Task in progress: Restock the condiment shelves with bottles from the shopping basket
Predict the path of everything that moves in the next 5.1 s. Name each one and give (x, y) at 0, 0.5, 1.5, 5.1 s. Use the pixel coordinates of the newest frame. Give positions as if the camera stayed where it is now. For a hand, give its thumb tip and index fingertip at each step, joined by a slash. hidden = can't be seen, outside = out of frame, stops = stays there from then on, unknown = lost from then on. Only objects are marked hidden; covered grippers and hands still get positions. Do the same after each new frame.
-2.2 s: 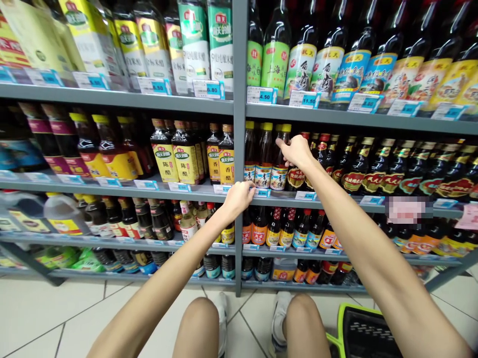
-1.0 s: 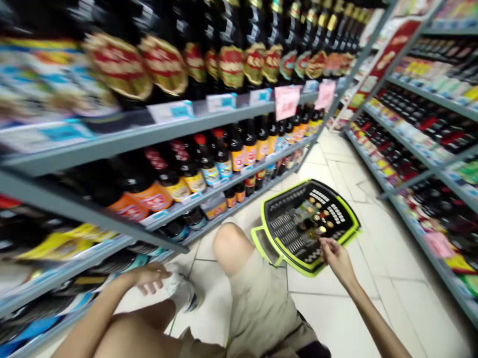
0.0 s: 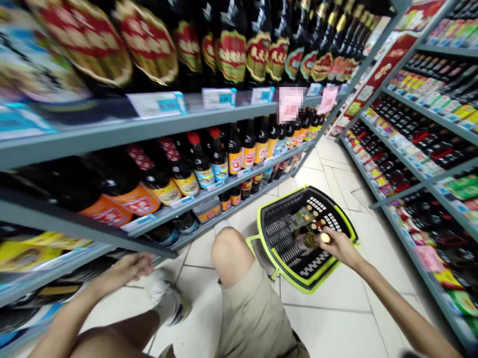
clear white vinegar bottle: (317, 239) (192, 267) (156, 282) outside
left hand: (155, 256)/(153, 260) (157, 240)/(216, 244) (133, 272)/(190, 276) unknown
right hand: (315, 239)/(318, 239) (211, 143)/(195, 171) (89, 251)/(109, 213) unknown

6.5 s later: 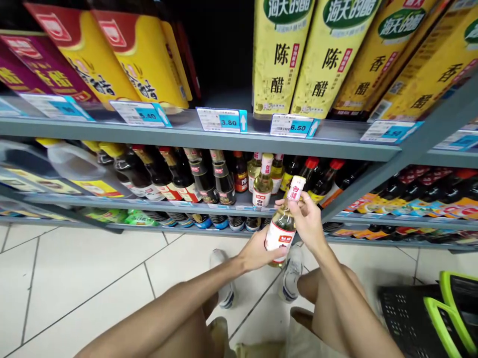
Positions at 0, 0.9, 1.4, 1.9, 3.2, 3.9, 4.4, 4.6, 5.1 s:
clear white vinegar bottle: (283, 227) (291, 197) (284, 199) (283, 200) (280, 196) (278, 185) stops
left hand: (288, 251)/(283, 233) (274, 216)/(269, 205) (275, 212)/(275, 205) (273, 211)/(273, 204) (272, 210)/(272, 205) (253, 199)/(247, 192) (259, 200)/(255, 194) (254, 201)/(249, 196) (263, 210)/(264, 208)
right hand: (287, 201)/(286, 195) (298, 195)/(297, 183) (285, 202)/(287, 187) (283, 204)/(286, 187) (281, 198)/(284, 185) (279, 181)/(286, 165) (283, 179)/(288, 162) (293, 186)/(294, 176) (282, 211)/(281, 212)

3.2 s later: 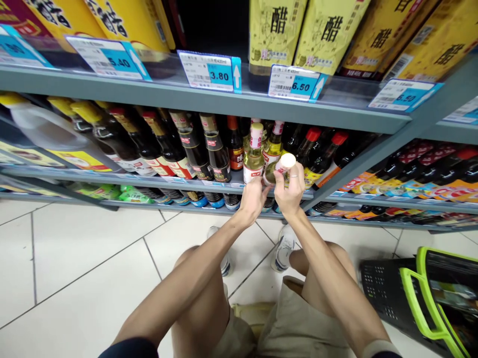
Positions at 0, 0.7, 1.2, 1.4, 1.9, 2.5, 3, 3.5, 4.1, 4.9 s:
clear white vinegar bottle: (276, 171) (275, 160) (275, 159) (277, 159) (277, 159) (277, 159) (277, 159) (277, 158) (278, 164) (278, 164)
black and green shopping basket: (427, 298) (427, 298) (427, 298) (427, 298) (427, 298) (427, 298) (427, 298) (427, 298) (427, 298) outside
left hand: (268, 186)/(268, 181) (248, 174)/(242, 167) (255, 176)/(251, 170) (250, 177)/(245, 172) (259, 187)/(260, 185) (259, 187)/(259, 187) (253, 167)/(244, 159) (260, 170)/(250, 157) (253, 172)/(243, 162) (250, 188)/(250, 193)
right hand: (277, 171)/(281, 159) (276, 154)/(285, 137) (280, 152)/(287, 133) (290, 159)/(292, 149) (278, 188)/(277, 189) (277, 187)/(275, 189) (289, 167)/(295, 155) (277, 154)/(281, 141) (316, 185)/(331, 165) (408, 293)/(431, 299)

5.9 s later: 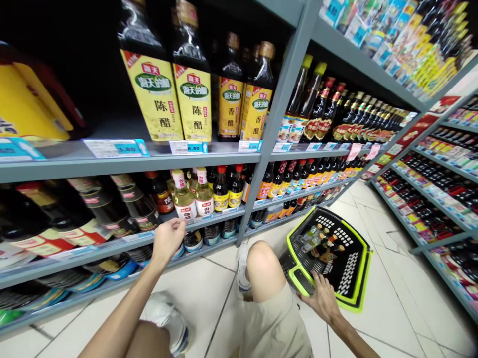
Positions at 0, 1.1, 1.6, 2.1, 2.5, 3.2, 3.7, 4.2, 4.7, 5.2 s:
dark vinegar bottle with orange label: hidden hidden (312, 257) (330, 254) (213, 240) (200, 232) (201, 233) (198, 234) (199, 236) (206, 227)
black and green shopping basket: (329, 259) (316, 254) stops
left hand: (186, 222)/(189, 227) (177, 228)/(179, 232) (174, 229)/(174, 234) (215, 225)/(214, 234) (205, 242)/(218, 234) (184, 233)/(203, 226) (187, 231)/(205, 226) (186, 231)/(201, 227) (185, 234)/(200, 229) (206, 234)/(206, 226)
right hand: (302, 291)/(311, 272) (320, 254)/(326, 247) (317, 243)/(320, 241) (340, 238)/(344, 236) (216, 181)/(214, 193) (207, 217)/(197, 219) (206, 219)/(196, 219) (205, 223)/(195, 222) (205, 222)/(194, 221) (211, 219)/(206, 207)

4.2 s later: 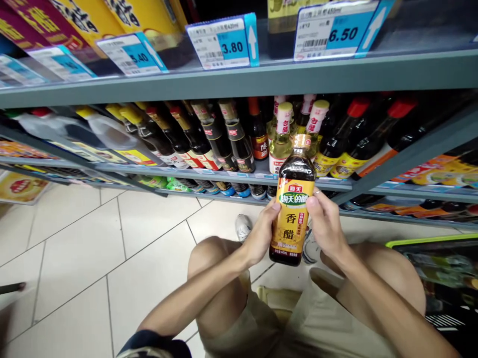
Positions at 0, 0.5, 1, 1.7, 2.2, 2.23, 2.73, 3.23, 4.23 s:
dark vinegar bottle with orange label: (292, 207) (293, 209) (310, 207) hidden hidden hidden hidden hidden hidden
left hand: (281, 199)/(297, 196) (278, 201)/(293, 197) (306, 216)/(304, 200) unknown
right hand: (307, 199)/(292, 189) (308, 198)/(291, 187) (326, 203)/(315, 175) unknown

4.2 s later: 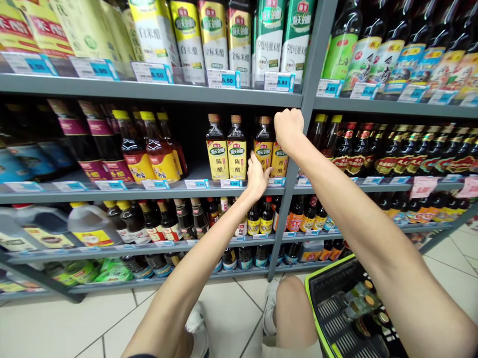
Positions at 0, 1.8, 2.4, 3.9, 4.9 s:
left hand: (269, 169)/(254, 146) (264, 178)/(265, 180) (264, 178)/(264, 180) (271, 163)/(261, 163) (265, 232)/(263, 220)

